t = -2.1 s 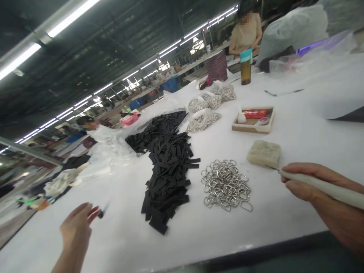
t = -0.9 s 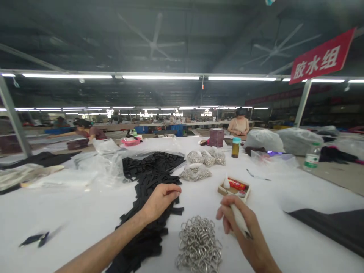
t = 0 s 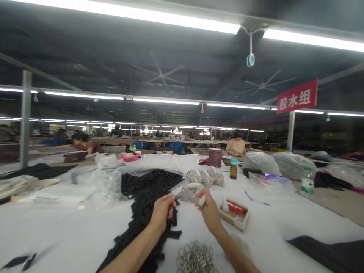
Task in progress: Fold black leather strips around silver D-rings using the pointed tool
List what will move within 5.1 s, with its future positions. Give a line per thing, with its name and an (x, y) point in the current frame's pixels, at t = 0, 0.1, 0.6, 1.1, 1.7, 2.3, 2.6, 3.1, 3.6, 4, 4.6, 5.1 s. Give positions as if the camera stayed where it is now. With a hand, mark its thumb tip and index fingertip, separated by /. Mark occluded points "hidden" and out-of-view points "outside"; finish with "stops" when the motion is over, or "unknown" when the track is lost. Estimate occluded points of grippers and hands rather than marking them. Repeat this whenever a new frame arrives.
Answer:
pointed tool with white wrapped handle: (206, 203) (204, 201) (206, 206) (216, 248) outside outside (221, 259) (221, 265) outside outside (224, 251) (216, 251)
black leather strip: hidden hidden hidden hidden hidden (204, 254) (201, 257) (200, 272) (192, 251) (189, 248) (196, 266) (198, 270)
silver D-ring: hidden hidden hidden hidden hidden hidden hidden hidden hidden hidden (209, 252) (202, 257)
left hand: (176, 196)/(176, 199) (176, 196)/(175, 198) (175, 200)/(175, 203) (174, 231)/(181, 235) (179, 230)/(183, 232) (206, 255)/(209, 251) (205, 252)/(207, 259) (206, 266)/outside (194, 248)/(196, 248) (192, 244)/(193, 246) (199, 263)/(203, 265) (200, 268)/outside

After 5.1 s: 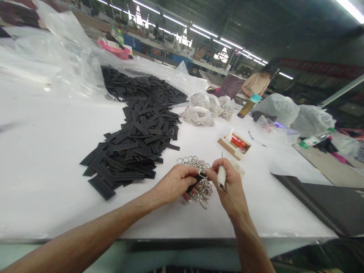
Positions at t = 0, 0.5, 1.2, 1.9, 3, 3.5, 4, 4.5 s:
pointed tool with white wrapped handle: (222, 176) (223, 188) (207, 196) (213, 177) (218, 180) (215, 181) stops
black leather strip: (195, 182) (194, 175) (193, 172) (197, 164) (200, 170) (199, 172) stops
silver D-ring: (202, 175) (196, 172) (193, 172) hidden hidden hidden hidden hidden
left hand: (198, 182)/(201, 186) (195, 177)/(198, 163) (196, 169)/(191, 167) (204, 171)/(203, 172) (201, 175)/(202, 178) (204, 179)/(205, 179) stops
right hand: (209, 170)/(212, 172) (211, 176)/(212, 173) (200, 183)/(197, 178) (203, 172)/(208, 171) (206, 173)/(210, 172) (204, 176)/(208, 174) stops

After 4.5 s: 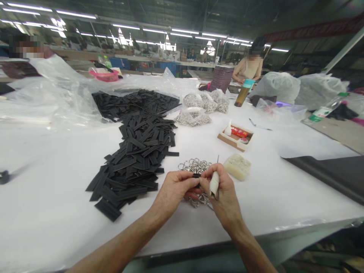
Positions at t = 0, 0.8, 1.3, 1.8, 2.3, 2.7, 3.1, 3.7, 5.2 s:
pointed tool with white wrapped handle: (214, 183) (257, 191) (287, 188) (286, 187) (291, 170) (276, 165) (276, 166) (268, 168) (275, 173)
black leather strip: (197, 177) (196, 183) (204, 181) (206, 178) (210, 181) (208, 182) (209, 182) (214, 184) (215, 189)
left hand: (202, 180)/(202, 183) (202, 181)/(201, 185) (213, 177)/(211, 180) (220, 174)/(216, 176) (222, 175)/(217, 179) (220, 176)/(217, 181) (220, 177)/(217, 183) (220, 182)/(221, 187) (221, 184)/(221, 191)
right hand: (202, 178)/(206, 177) (233, 179)/(230, 176) (259, 173)/(256, 175) (259, 172)/(256, 176) (265, 157)/(266, 171) (255, 155)/(257, 168) (254, 157)/(257, 169) (244, 160)/(244, 172) (251, 165)/(251, 177)

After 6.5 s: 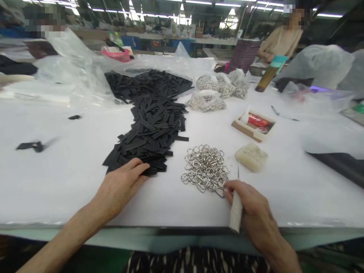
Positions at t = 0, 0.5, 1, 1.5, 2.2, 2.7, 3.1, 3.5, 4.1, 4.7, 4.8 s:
pointed tool with white wrapped handle: (237, 206) (241, 195) (247, 182) (229, 171) (238, 183) (213, 194) (214, 187) (220, 181) (222, 176) stops
black leather strip: hidden (187, 163) (206, 174) (203, 174) (203, 169) (199, 163) (201, 163) (204, 163) stops
silver D-ring: hidden hidden (224, 169) (212, 164) (204, 163) (199, 161) hidden hidden hidden hidden hidden
left hand: (146, 173)/(151, 167) (183, 167)/(188, 172) (212, 177)/(216, 180) (207, 175)/(211, 182) (204, 168)/(205, 157) (201, 161)/(205, 160) (205, 162)/(207, 169) (210, 170)/(214, 171) (206, 169)/(213, 172) stops

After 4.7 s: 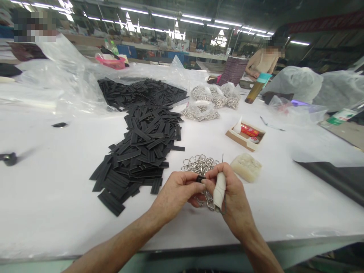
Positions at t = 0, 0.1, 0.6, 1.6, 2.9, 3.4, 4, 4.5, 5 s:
pointed tool with white wrapped handle: (220, 189) (219, 188) (222, 190) (219, 190) (294, 174) (314, 183) (268, 177) (258, 178) (235, 159)
black leather strip: (201, 179) (201, 179) (200, 180) (200, 180) (202, 181) (203, 183) (208, 188) stops
left hand: (205, 187)/(211, 188) (205, 186)/(210, 188) (204, 183)/(204, 188) (205, 183)/(204, 189) (213, 180)/(209, 188) (211, 181)/(211, 190) (211, 191)/(215, 196) (212, 191)/(216, 196) (212, 190)/(213, 199)
right hand: (205, 179)/(210, 179) (205, 179)/(210, 180) (208, 177)/(212, 179) (206, 177)/(210, 181) (272, 160)/(274, 174) (279, 163)/(281, 179) (238, 167)/(241, 183) (232, 169)/(236, 185) (216, 160)/(224, 172)

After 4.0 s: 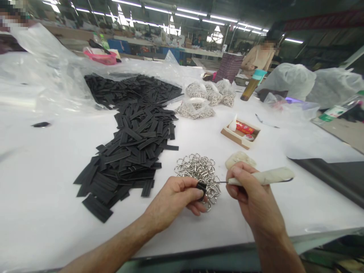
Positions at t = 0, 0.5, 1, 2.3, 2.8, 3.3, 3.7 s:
pointed tool with white wrapped handle: (262, 178) (251, 179) (228, 159) hidden hidden hidden (233, 234)
black leather strip: (201, 190) (201, 191) (199, 192) (165, 180) (88, 177) (9, 173) (9, 173)
left hand: (204, 193)/(208, 199) (204, 193)/(209, 199) (205, 192)/(206, 202) (168, 177)/(170, 184) (15, 170)/outside (79, 224)/(107, 207) (122, 197)/(131, 188)
right hand: (231, 167)/(234, 184) (225, 170)/(229, 186) (209, 160)/(217, 173) unknown

